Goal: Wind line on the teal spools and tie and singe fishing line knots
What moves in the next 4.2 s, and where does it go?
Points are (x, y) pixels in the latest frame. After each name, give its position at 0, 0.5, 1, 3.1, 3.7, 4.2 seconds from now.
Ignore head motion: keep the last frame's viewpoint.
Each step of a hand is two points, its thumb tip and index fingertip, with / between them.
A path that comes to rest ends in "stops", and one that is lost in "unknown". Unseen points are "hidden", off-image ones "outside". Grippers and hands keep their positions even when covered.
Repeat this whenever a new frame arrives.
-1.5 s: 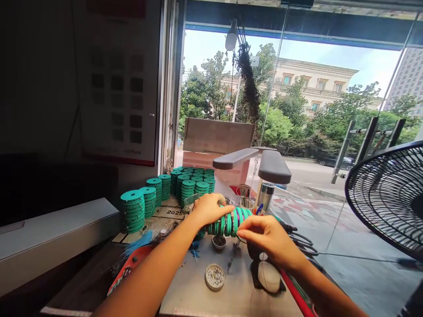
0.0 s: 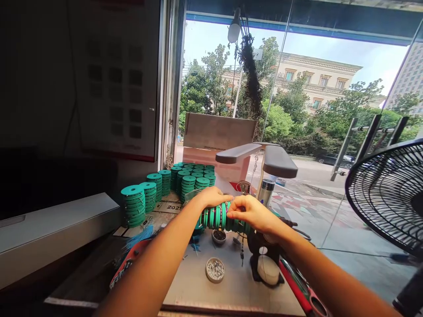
left hand: (230, 199)/(220, 204) (231, 199)/(220, 204) (231, 195)/(225, 199) (232, 201)/(233, 202) stops
right hand: (227, 214)/(232, 218) (228, 217)/(234, 219) (226, 217)/(234, 217) (224, 255)/(222, 260) (235, 210)/(236, 213) (236, 211)/(239, 216)

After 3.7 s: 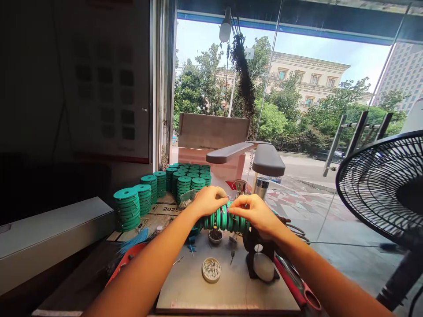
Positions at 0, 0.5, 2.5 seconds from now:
left hand: (227, 200)/(227, 202) (228, 200)/(228, 201) (242, 220)/(242, 200)
right hand: (229, 210)/(230, 213) (230, 211)/(233, 216) (209, 265)/(202, 265)

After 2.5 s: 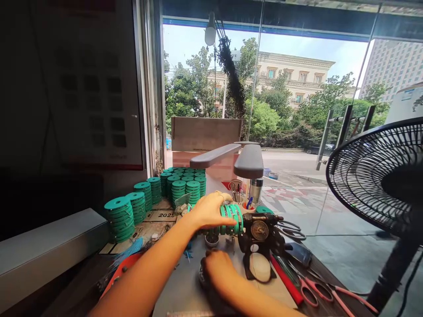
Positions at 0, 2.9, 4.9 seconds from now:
left hand: (235, 224)/(234, 203) (234, 200)/(224, 205) (179, 208)/(176, 227)
right hand: (206, 272)/(199, 273) (237, 223)/(240, 224) (300, 254)/(289, 253)

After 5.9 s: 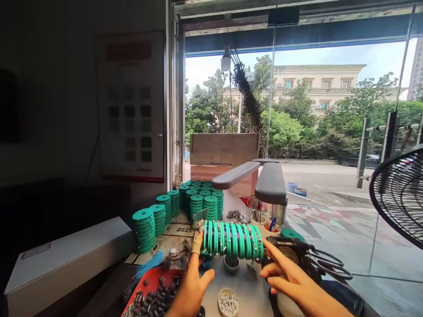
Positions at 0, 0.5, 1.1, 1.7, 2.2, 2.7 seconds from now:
row of teal spools: (232, 240) (224, 241) stops
left hand: (208, 268)/(199, 234) (197, 260)/(190, 231) (195, 263)/(190, 234) stops
right hand: (269, 277)/(258, 241) (266, 240)/(254, 229) (247, 225)/(238, 222) (233, 217)/(231, 224) (227, 217)/(231, 227) (231, 216)/(223, 214)

